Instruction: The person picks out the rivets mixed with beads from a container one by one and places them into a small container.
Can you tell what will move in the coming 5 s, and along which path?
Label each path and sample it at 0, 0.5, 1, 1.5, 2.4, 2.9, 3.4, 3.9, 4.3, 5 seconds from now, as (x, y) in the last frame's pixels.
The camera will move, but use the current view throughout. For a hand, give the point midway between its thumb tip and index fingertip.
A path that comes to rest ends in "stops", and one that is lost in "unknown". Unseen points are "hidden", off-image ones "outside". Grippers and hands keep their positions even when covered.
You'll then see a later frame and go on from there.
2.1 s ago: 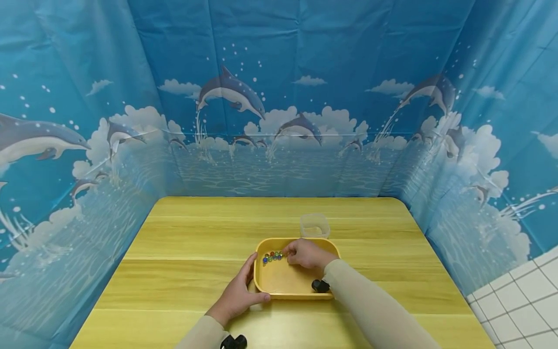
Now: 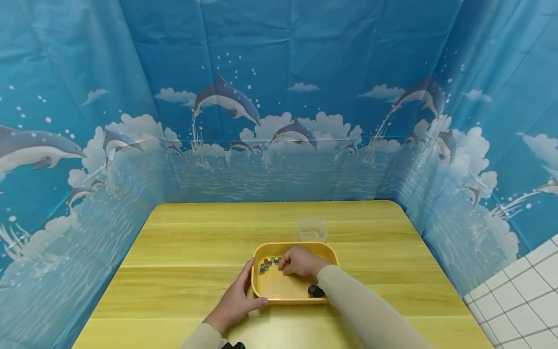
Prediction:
right hand: (289, 273) (290, 273) (291, 274) (291, 273) (292, 274) (294, 273) (292, 272) (292, 272) (292, 270) (294, 261)

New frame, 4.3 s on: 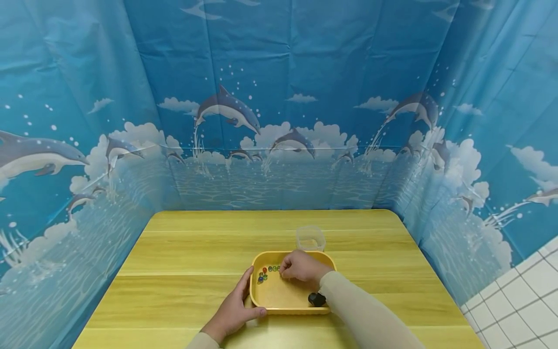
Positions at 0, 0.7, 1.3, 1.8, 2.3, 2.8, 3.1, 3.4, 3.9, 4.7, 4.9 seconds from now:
small metal rivet: (282, 273) (283, 266) (291, 252) (296, 242) (300, 238) (305, 235) (306, 234) (308, 233) (309, 232) hidden hidden
right hand: (290, 277) (292, 268) (299, 252) (304, 243) (309, 239) (313, 235) (316, 234) stops

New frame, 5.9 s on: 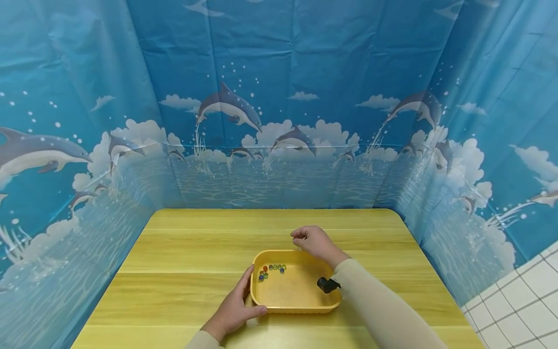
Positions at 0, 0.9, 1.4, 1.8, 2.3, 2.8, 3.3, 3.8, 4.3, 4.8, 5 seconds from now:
right hand: (300, 239) (286, 252) (283, 260) (281, 265) (277, 270) (276, 271) (279, 269) (278, 270) (278, 275) stops

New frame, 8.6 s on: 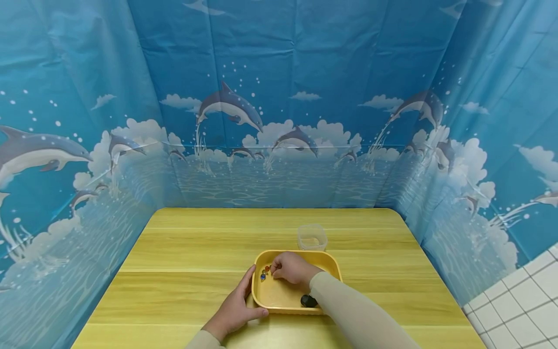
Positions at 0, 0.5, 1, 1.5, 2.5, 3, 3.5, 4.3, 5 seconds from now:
small metal rivet: (272, 273) (274, 272) (275, 270) (276, 268) (299, 237) (307, 232) (310, 232) (312, 234) (306, 241)
right hand: (281, 276) (284, 274) (285, 273) (286, 268) (307, 236) (316, 232) stops

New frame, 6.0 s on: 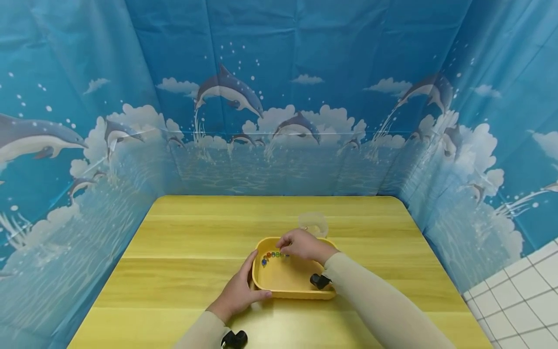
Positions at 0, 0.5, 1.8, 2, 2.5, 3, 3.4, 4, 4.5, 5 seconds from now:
right hand: (287, 250) (284, 258) (277, 264) (277, 264) stops

